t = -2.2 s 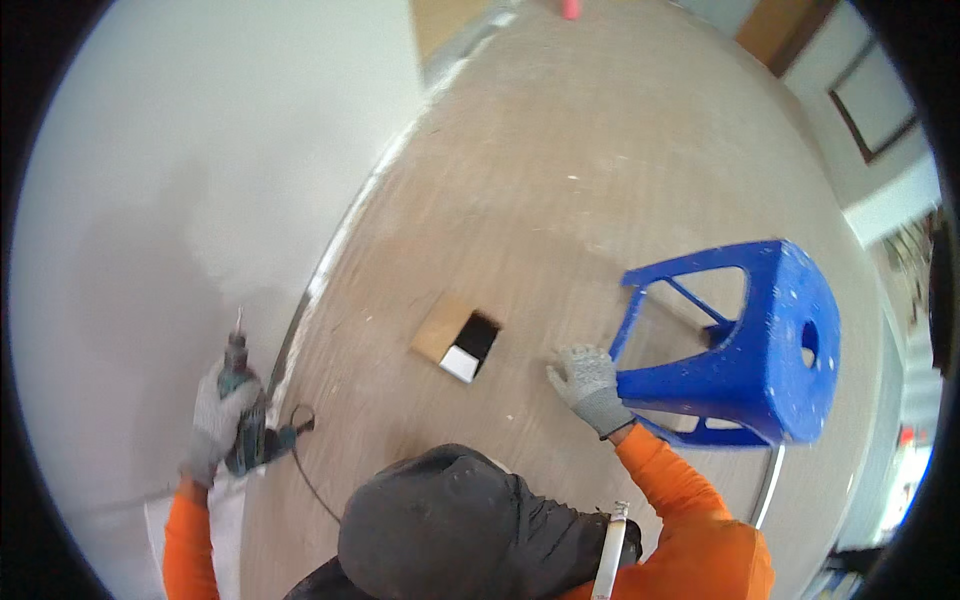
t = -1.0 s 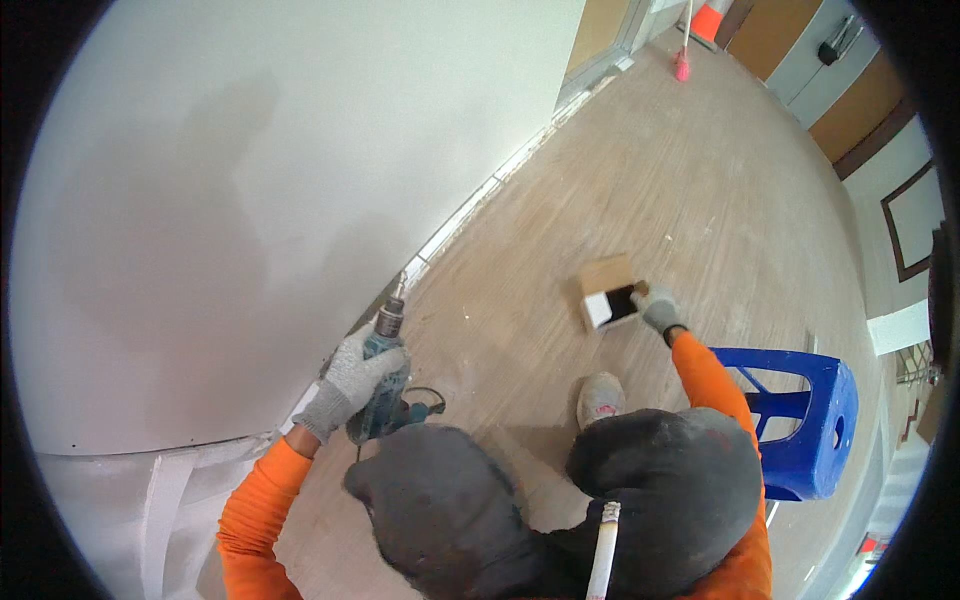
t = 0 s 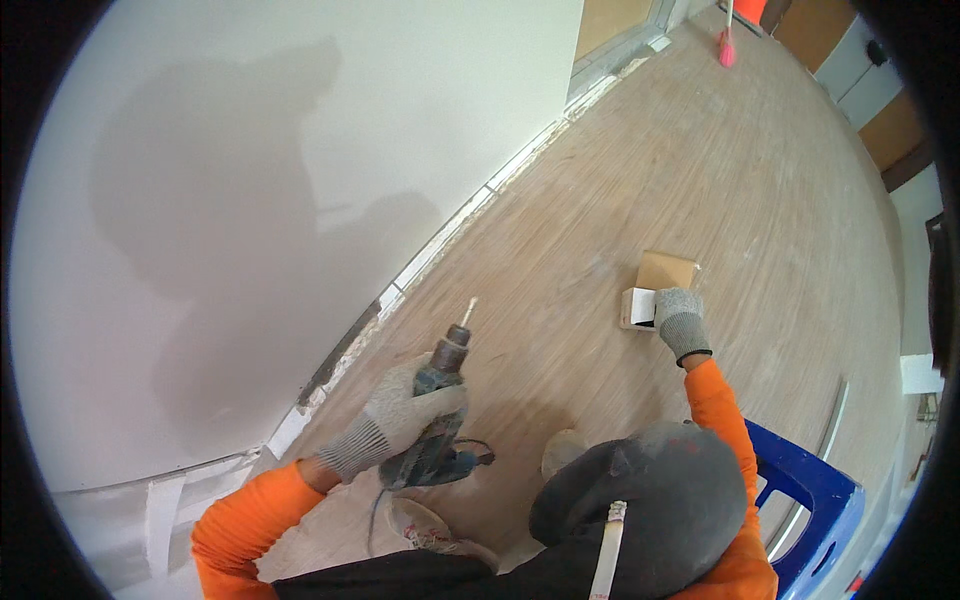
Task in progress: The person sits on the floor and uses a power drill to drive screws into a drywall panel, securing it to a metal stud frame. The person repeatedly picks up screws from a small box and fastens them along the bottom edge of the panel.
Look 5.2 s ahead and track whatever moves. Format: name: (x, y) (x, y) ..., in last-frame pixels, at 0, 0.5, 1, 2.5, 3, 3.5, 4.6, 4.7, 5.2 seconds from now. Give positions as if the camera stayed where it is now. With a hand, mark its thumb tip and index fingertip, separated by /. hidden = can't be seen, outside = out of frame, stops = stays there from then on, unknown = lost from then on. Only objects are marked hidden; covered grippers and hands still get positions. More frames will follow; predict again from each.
teal corded power drill: (429, 414) (514, 360) (505, 365) (507, 395) (447, 368) (441, 372) (433, 365) stops
black drywall screw: hidden hidden hidden (482, 290) (379, 302) (369, 318) stops
left hand: (465, 396)/(456, 385) (545, 339)/(526, 332) (514, 329)/(514, 324) (509, 359)/(513, 352) (412, 334)/(427, 333) (409, 344)/(414, 354) (399, 333)/(401, 350) stops
right hand: (663, 308)/(663, 305) (674, 295)/(677, 294) (648, 278)/(651, 271) (494, 304)/(492, 299) (494, 403)/(467, 349) (478, 378)/(444, 355) (466, 368)/(435, 344) stops

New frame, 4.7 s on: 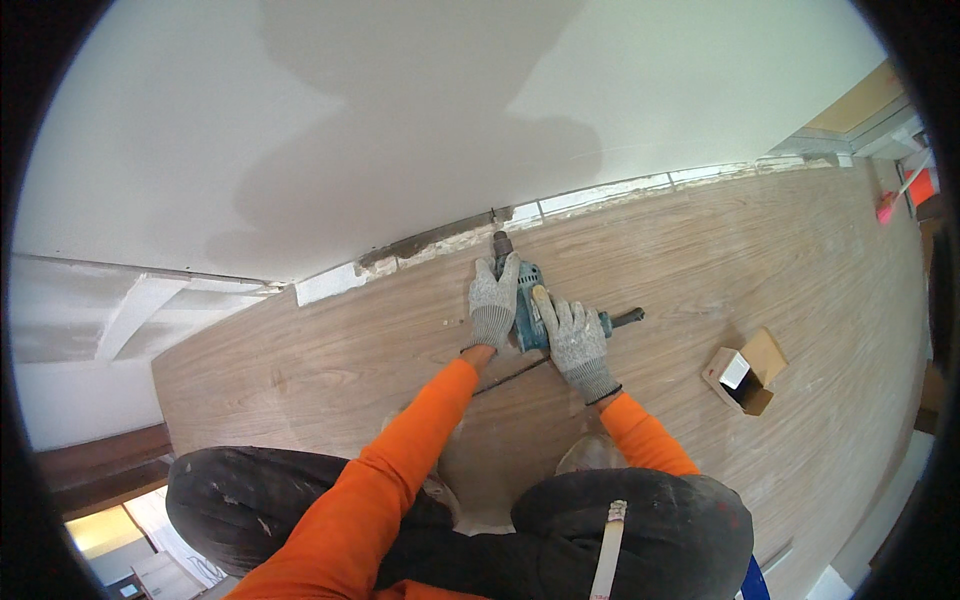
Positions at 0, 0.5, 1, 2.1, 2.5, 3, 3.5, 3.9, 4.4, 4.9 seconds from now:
teal corded power drill: (526, 306) (523, 302) (523, 298) (523, 293) (524, 294) (520, 290) (523, 298) (582, 292) (635, 267) (583, 301)
small cardboard screw box: (742, 376) (742, 376) (742, 376) (742, 376) (742, 376) (742, 376) (742, 376) (742, 376) (730, 356) (727, 366)
left hand: (515, 256)/(499, 270) (512, 255)/(494, 262) (511, 251)/(493, 259) (510, 244)/(489, 248) (513, 243)/(493, 248) (505, 238)/(486, 244) (509, 248)/(522, 257) (615, 243)/(610, 242) (691, 303)/(672, 242) (628, 310)/(612, 284)
right hand: (553, 327)/(543, 287) (549, 326)/(540, 286) (549, 324)/(541, 283) (549, 318)/(538, 277) (551, 317)/(540, 277) (546, 311)/(537, 273) (547, 334)/(547, 290) (685, 350)/(702, 323) (720, 360)/(719, 357) (714, 376)/(714, 375)

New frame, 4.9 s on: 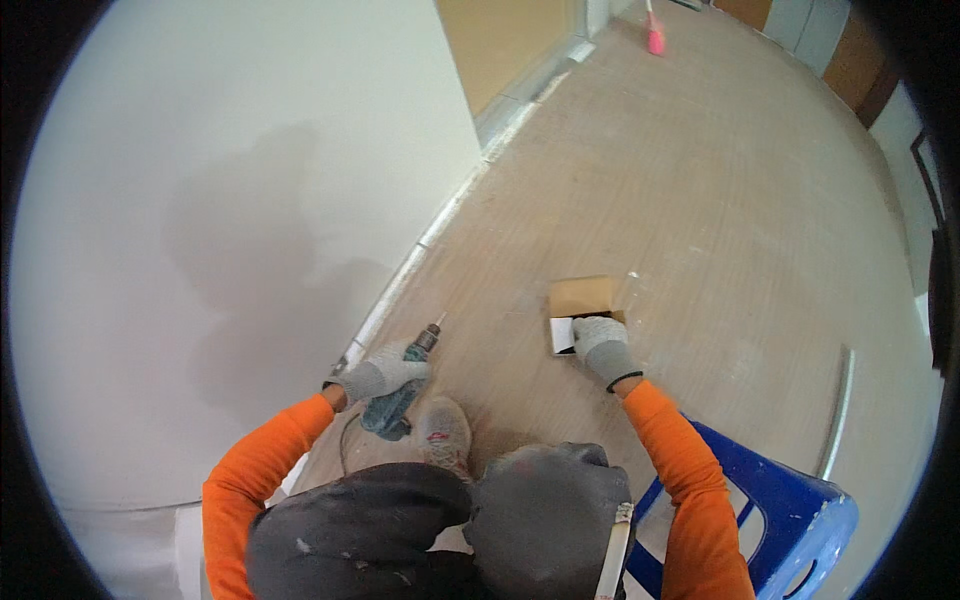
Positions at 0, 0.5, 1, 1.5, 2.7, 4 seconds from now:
teal corded power drill: (399, 385) (409, 355) (438, 350) (451, 330) (395, 351) (457, 344)
small cardboard screw box: (581, 319) (585, 340) (590, 338) (592, 312) (584, 203) (584, 203)
left hand: (428, 368)/(418, 357) (448, 334)/(436, 332) (475, 347)/(468, 346) (438, 349)/(442, 340) (421, 334)/(413, 320) (457, 317)/(462, 307)
right hand: (579, 335)/(582, 334) (586, 357)/(589, 357) (605, 354)/(607, 351) (615, 335)/(616, 329) (615, 224)/(613, 217) (409, 245)/(407, 248)

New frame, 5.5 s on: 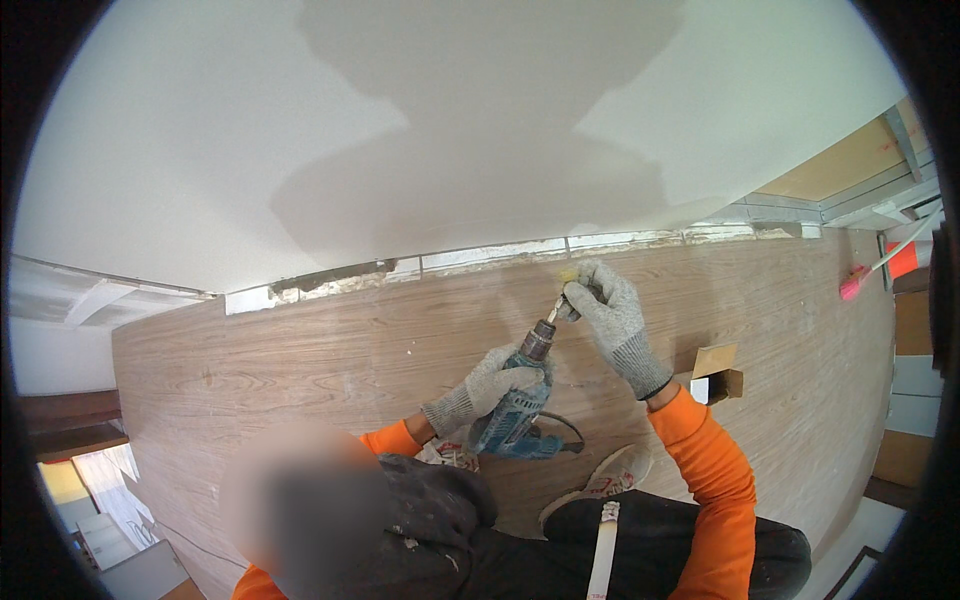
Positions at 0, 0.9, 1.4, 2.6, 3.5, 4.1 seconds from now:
teal corded power drill: (513, 397) (502, 352) (513, 351) (523, 342) (542, 341) (540, 343)
black drywall screw: (564, 292) (478, 242) (491, 251) (508, 249) (530, 246) (528, 247)
left hand: (536, 375)/(547, 369) (491, 303)/(501, 306) (503, 305)/(508, 312) (516, 322)/(527, 301) (533, 319)/(547, 301) (536, 319)/(546, 303)
right hand: (571, 286)/(561, 281) (510, 406)/(530, 332) (531, 393)/(538, 338) (541, 381)/(550, 325) (557, 375)/(570, 325) (558, 371)/(569, 326)

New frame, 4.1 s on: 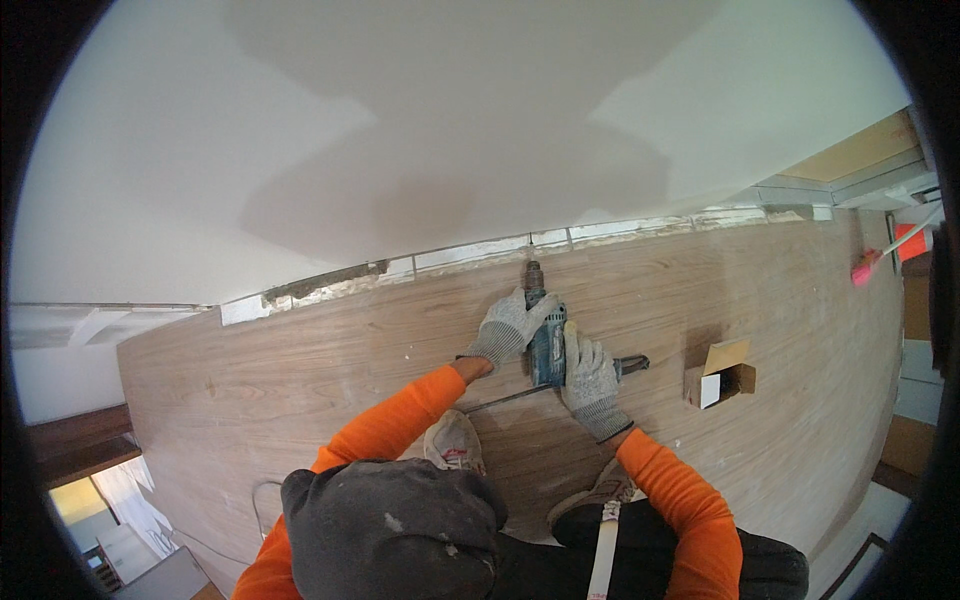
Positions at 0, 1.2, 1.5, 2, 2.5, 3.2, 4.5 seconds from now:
left hand: (541, 315)/(550, 297) (542, 313)/(549, 294) (556, 294)/(545, 304) (555, 289)/(536, 308) (552, 296)/(538, 296) (555, 282)/(536, 292) (556, 276)/(534, 291)
right hand: (565, 369)/(575, 323) (570, 361)/(576, 316) (572, 362)/(582, 314) (570, 367)/(578, 313) (570, 360)/(578, 310) (564, 361)/(578, 304) (569, 359)/(578, 300)

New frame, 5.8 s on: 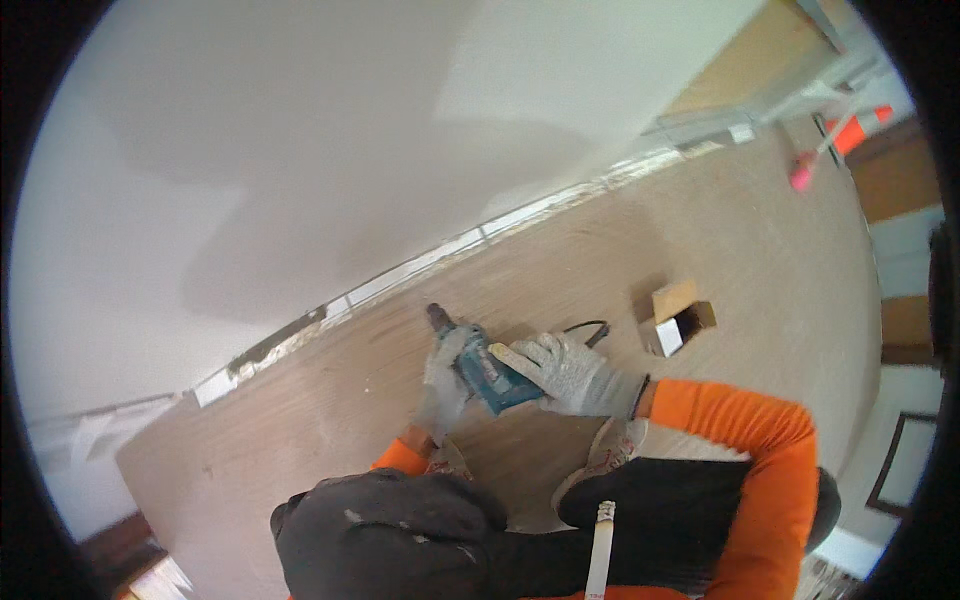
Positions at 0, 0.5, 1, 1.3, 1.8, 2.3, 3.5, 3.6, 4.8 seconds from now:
teal corded power drill: (485, 366) (423, 344) (569, 285) (644, 265) (661, 258) (677, 274) (648, 268) stops
small cardboard screw box: (675, 322) (666, 318) (652, 319) (681, 291) (739, 286) (768, 270) stops
left hand: (462, 333)/(470, 328) (405, 305)/(410, 295) (587, 249)/(583, 237) (668, 249)/(658, 235) (683, 246)/(671, 236) (699, 283)/(694, 274) (687, 264)/(668, 248) (689, 262)/(671, 246) (683, 263)/(665, 256)
right hand: (543, 389)/(509, 349) (677, 323)/(677, 318) (668, 323)/(667, 324) (700, 294)/(700, 298) (752, 295)/(752, 301) (781, 254)/(783, 261) (713, 213)/(706, 208) stops

